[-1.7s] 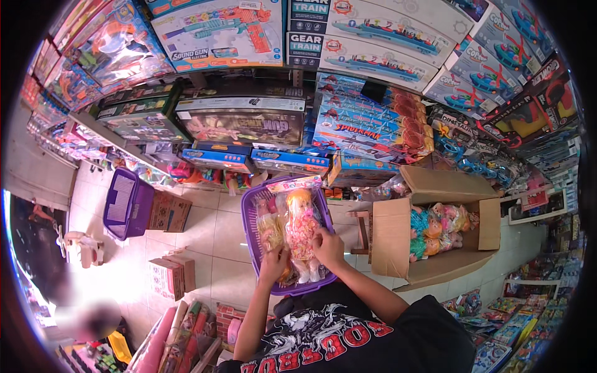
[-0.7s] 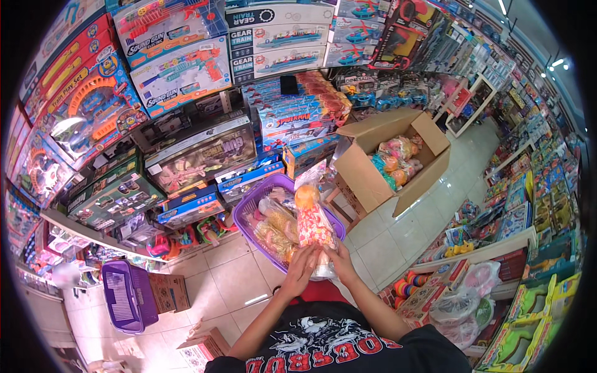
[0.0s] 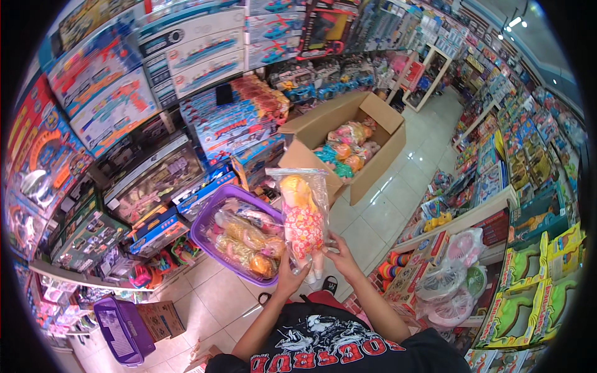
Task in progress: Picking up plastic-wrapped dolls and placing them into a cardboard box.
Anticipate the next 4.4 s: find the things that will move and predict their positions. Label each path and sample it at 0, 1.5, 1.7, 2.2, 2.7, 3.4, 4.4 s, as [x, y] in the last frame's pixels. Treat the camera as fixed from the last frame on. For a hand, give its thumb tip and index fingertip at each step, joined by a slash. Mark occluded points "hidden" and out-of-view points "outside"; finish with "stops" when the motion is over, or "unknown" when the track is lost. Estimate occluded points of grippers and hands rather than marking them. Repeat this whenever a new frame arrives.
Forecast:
wrapped doll in pink-orange floral dress: [303, 225] [372, 187] [366, 172] [347, 150] [355, 151] [359, 157] [364, 144]
left hand: [310, 264]/[294, 243] [339, 196]/[337, 188] [329, 176]/[325, 172] [315, 152]/[314, 152] [352, 153]/[342, 146] [355, 165]/[346, 157] [323, 210]/[318, 211]
right hand: [323, 251]/[327, 234] [420, 178]/[413, 172] [411, 161]/[406, 155] [377, 138]/[373, 134] [368, 141]/[364, 138] [365, 138]/[363, 138] [388, 175]/[386, 177]

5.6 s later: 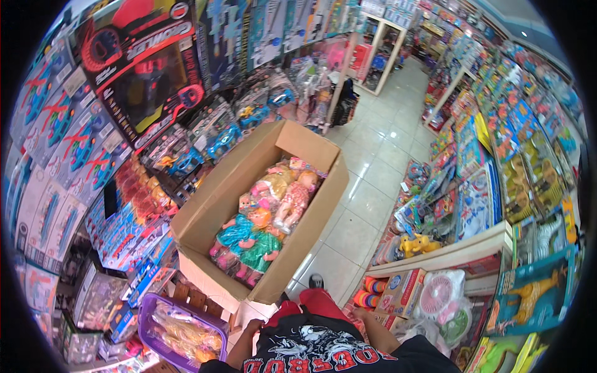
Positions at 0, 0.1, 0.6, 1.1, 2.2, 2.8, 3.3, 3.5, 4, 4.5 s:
wrapped orange-haired doll in gold dress: [182, 346] [182, 346] [182, 346] [182, 346] [182, 346] [192, 342] [188, 348] [185, 354] outside outside
left hand: [265, 319]/[266, 323] [264, 317]/[265, 321] [267, 320]/[264, 323] [236, 357]/[234, 357] [175, 348]/[171, 343] [184, 334]/[181, 329] [172, 329]/[172, 328] [166, 333]/[165, 333] [182, 369]/[177, 359] outside
right hand: [347, 313]/[345, 316] [350, 323]/[348, 326] [335, 336]/[333, 338] [320, 365]/[320, 365] [219, 363]/[219, 359] [217, 348]/[218, 344] [212, 358]/[211, 353] [209, 366]/[208, 362] outside outside

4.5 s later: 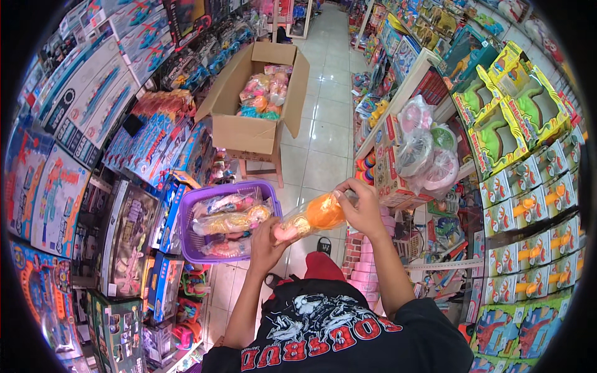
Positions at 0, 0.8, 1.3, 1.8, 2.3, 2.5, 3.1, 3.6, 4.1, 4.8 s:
wrapped orange-haired doll in gold dress: [306, 220] [342, 154] [357, 132] [319, 104] [264, 94] [268, 102] [272, 115] [271, 107] stops
left hand: [291, 240]/[277, 220] [335, 178]/[327, 173] [359, 168]/[349, 148] [311, 133]/[301, 121] [260, 112]/[251, 102] [262, 121]/[255, 109] [259, 147]/[262, 145] [258, 125]/[256, 126] [314, 222]/[310, 223] [275, 288]/[274, 289]
right hand: [340, 194]/[342, 193] [346, 179]/[351, 159] [367, 134]/[362, 129] [339, 93]/[331, 96] [279, 103]/[280, 91] [271, 118]/[271, 110] [273, 131]/[272, 130] [299, 125]/[297, 115] [359, 223]/[361, 223] [345, 240]/[346, 244]

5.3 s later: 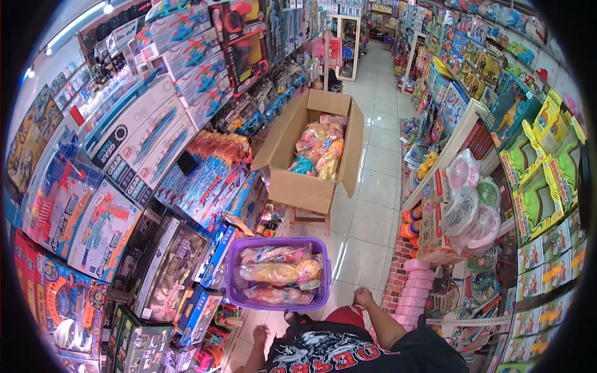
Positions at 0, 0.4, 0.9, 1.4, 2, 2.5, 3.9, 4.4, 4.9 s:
wrapped doll in yellow dotted dress: [278, 272] [278, 272] [287, 278] [288, 275] [292, 283] [311, 275] [295, 287] [312, 282] [369, 253]
left hand: [261, 324]/[266, 325] [221, 285]/[220, 283] [266, 275]/[263, 287] [265, 277]/[263, 280] [300, 304]/[300, 301] [312, 295]/[312, 291] [273, 295]/[278, 284] [293, 293]/[300, 270] [360, 279]/[368, 276]
right hand: [355, 292]/[356, 294] [333, 270]/[333, 267] [304, 279]/[305, 284] [301, 278]/[301, 286] [309, 277]/[295, 282] [324, 278]/[318, 279] [313, 274]/[301, 284] [325, 288]/[317, 292] [383, 264]/[372, 261]

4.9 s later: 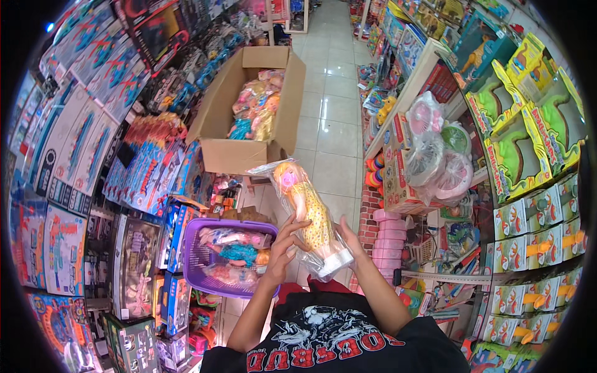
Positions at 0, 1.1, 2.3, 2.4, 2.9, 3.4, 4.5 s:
wrapped doll in yellow dotted dress: [311, 216] [350, 186] [260, 101] [250, 102] [243, 130] [241, 117] [241, 117]
left hand: [297, 252]/[310, 245] [324, 211]/[327, 189] [249, 136]/[238, 119] [237, 138]/[229, 120] [244, 156]/[235, 152] [239, 140]/[232, 141] [308, 232]/[299, 237]
right hand: [333, 226]/[321, 223] [368, 189]/[372, 169] [285, 84]/[284, 68] [272, 91]/[268, 70] [255, 114]/[246, 106] [263, 99]/[260, 99] [372, 233]/[372, 235]

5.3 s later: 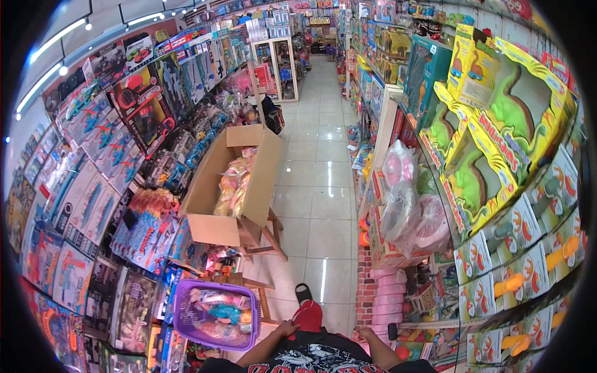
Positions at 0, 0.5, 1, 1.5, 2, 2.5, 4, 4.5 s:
wrapped doll in blue-and-white floral dress: [219, 298] [219, 298] [219, 298] [219, 298] [227, 298] [209, 303] [318, 318] [342, 296]
left hand: [301, 324]/[294, 323] [273, 364]/[270, 362] [229, 354]/[232, 358] [184, 307]/[187, 306] [205, 298]/[220, 303] [192, 298]/[201, 295] [289, 333]/[287, 320] [314, 318]/[325, 315]
right hand: [355, 331]/[355, 333] [358, 343]/[361, 347] [325, 335]/[327, 334] [255, 305]/[260, 302] [252, 309]/[255, 306] [244, 339]/[243, 328] [344, 321]/[337, 314] [348, 287]/[351, 280]

